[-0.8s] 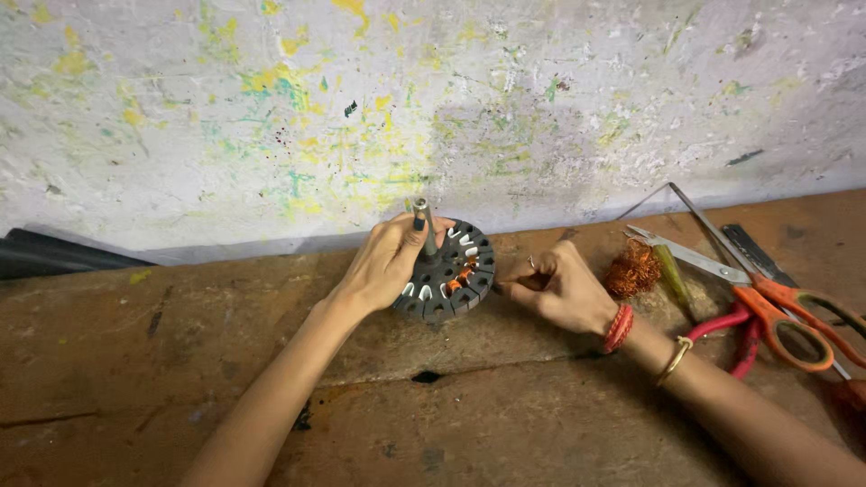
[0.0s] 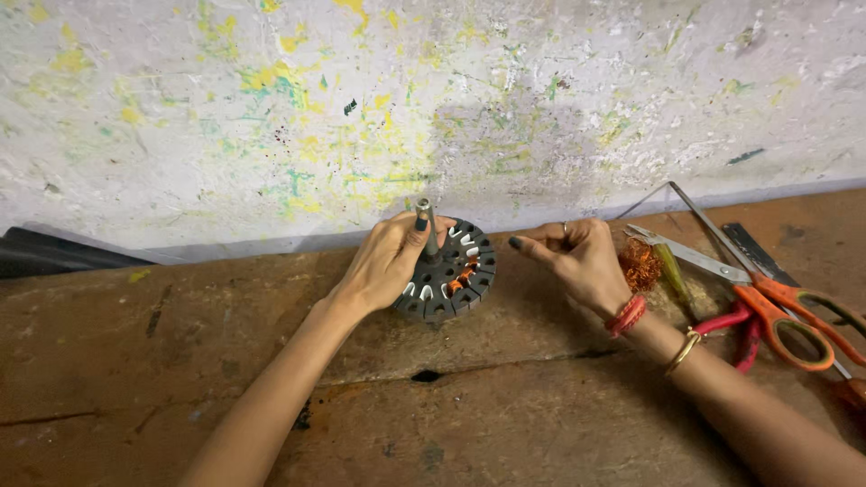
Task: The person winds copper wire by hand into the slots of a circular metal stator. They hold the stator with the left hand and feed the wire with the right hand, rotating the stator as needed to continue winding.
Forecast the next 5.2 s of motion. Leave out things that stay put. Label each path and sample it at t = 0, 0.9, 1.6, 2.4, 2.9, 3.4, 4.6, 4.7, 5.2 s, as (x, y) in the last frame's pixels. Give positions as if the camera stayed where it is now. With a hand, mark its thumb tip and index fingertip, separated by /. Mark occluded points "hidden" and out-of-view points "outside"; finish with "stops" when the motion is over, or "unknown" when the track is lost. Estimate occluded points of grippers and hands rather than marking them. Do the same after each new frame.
thin copper wire strand: (514, 239) (498, 273) (501, 282) (506, 261) (510, 244) (511, 270) (499, 285) (499, 283) (512, 250)
right hand: (521, 243)/(524, 243) (510, 286)/(501, 254) (511, 285)/(512, 286) (515, 265)/(515, 268) (520, 245)/(526, 239) (518, 269)/(536, 271) (514, 291)/(500, 281) (514, 286)/(503, 282) (523, 252)/(520, 253)

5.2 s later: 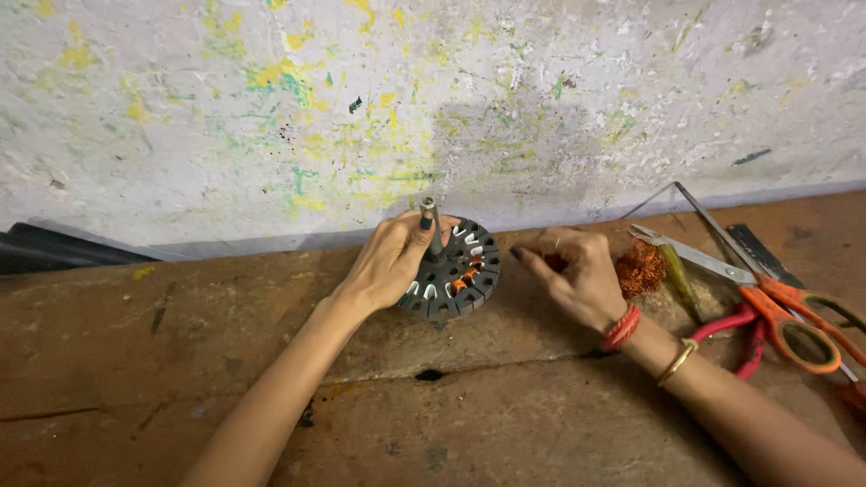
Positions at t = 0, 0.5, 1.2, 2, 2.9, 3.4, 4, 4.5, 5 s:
thin copper wire strand: (514, 249) (530, 258) (539, 257) (499, 282) (506, 276) (510, 245) (511, 254) (515, 272) (521, 275)
right hand: (526, 252)/(523, 253) (543, 250)/(540, 261) (542, 255)/(553, 251) (506, 291)/(496, 276) (515, 280)/(513, 276) (524, 249)/(526, 242) (525, 258)/(520, 245) (523, 278)/(538, 277) (526, 276)/(543, 273)

